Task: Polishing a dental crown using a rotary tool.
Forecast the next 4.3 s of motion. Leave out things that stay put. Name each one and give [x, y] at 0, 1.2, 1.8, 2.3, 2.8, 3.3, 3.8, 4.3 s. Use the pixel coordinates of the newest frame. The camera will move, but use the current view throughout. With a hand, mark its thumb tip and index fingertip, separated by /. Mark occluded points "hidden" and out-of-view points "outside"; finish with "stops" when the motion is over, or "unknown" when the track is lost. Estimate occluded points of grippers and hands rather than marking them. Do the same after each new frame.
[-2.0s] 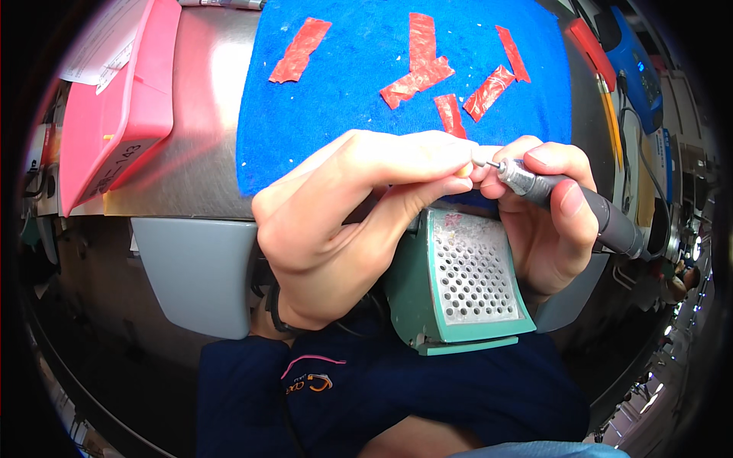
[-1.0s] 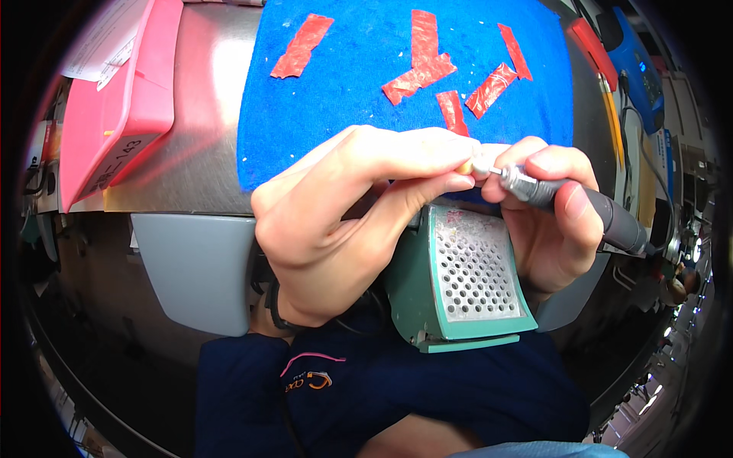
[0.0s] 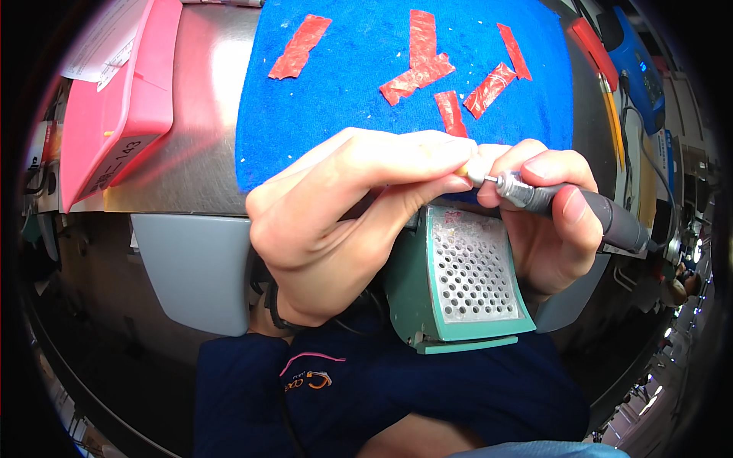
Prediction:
left hand: [434, 173]/[433, 148] [437, 178]/[431, 156] [439, 176]/[431, 142] [436, 180]/[428, 155] [437, 180]/[424, 154] [443, 174]/[425, 149] [439, 180]/[426, 157] [443, 183]/[425, 162]
right hand: [584, 202]/[532, 165] [581, 201]/[533, 158] [589, 193]/[546, 151] [586, 199]/[538, 149] unknown

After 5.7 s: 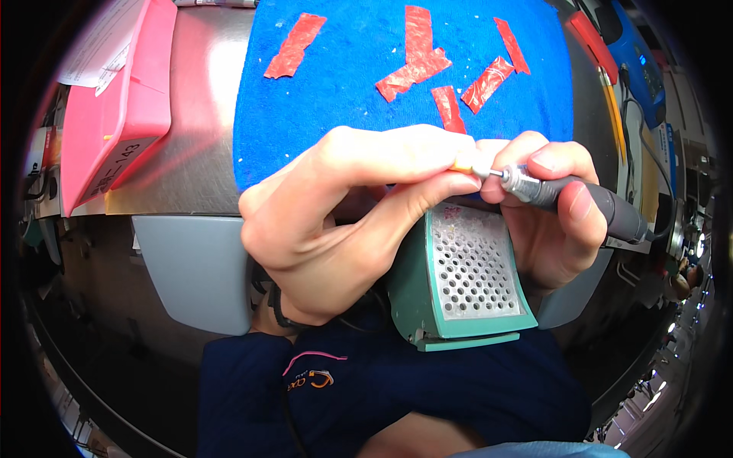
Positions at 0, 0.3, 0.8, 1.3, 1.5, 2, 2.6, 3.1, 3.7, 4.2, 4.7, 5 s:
left hand: [445, 179]/[424, 158] [449, 183]/[429, 155] [443, 183]/[427, 158] [441, 181]/[426, 160] [442, 180]/[425, 159] [440, 179]/[422, 157] [443, 172]/[424, 136] [437, 174]/[423, 154] [436, 175]/[424, 159] unknown

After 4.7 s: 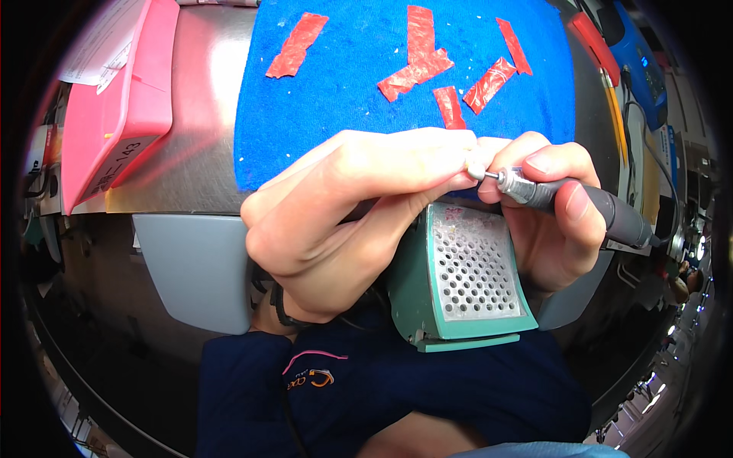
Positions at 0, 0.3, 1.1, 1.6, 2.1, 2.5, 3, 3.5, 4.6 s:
left hand: [441, 175]/[430, 159] [436, 175]/[430, 159] [438, 175]/[427, 162] [434, 171]/[419, 137] [439, 168]/[429, 146] [435, 165]/[431, 153] [435, 167]/[433, 153] [437, 160]/[427, 142] [438, 173]/[427, 155]

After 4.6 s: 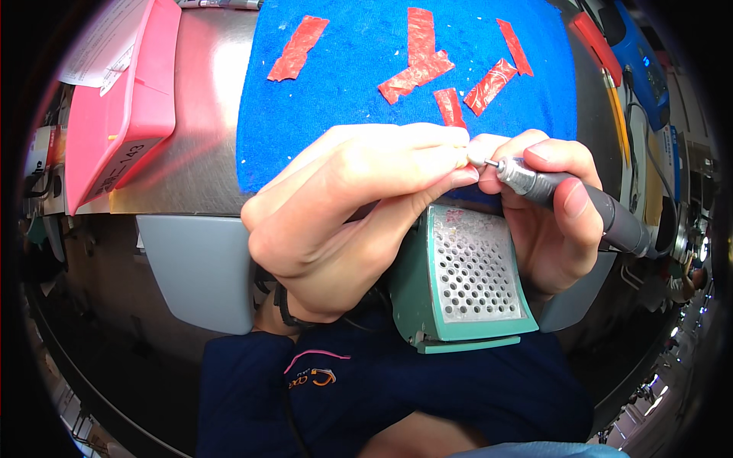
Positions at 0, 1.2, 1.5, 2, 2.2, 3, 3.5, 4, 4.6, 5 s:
right hand: [579, 197]/[530, 156] [589, 196]/[529, 140] [589, 195]/[532, 140] [592, 193]/[531, 142] [589, 193]/[531, 142] [590, 188]/[537, 116] [578, 192]/[533, 135] [582, 194]/[536, 139] stops

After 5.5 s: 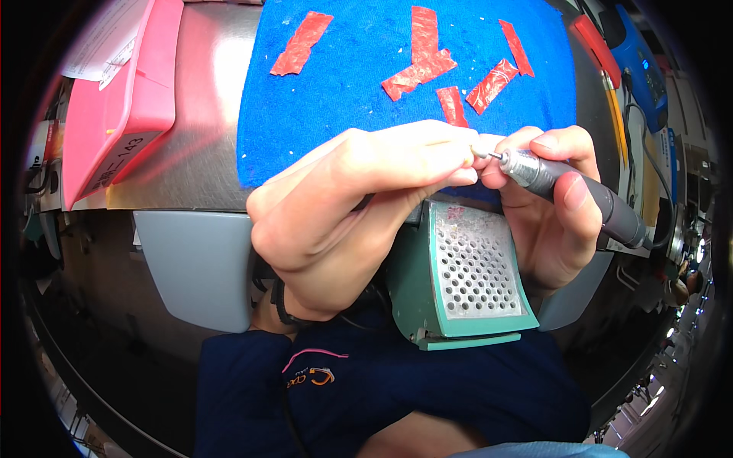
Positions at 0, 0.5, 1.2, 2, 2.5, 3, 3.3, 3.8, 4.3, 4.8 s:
left hand: [444, 173]/[434, 158] [444, 169]/[432, 149] [440, 170]/[430, 139] [446, 172]/[439, 147] [443, 170]/[433, 142] [443, 168]/[437, 143] [439, 170]/[436, 143] [444, 169]/[435, 130] [442, 173]/[434, 145] [440, 171]/[431, 150]

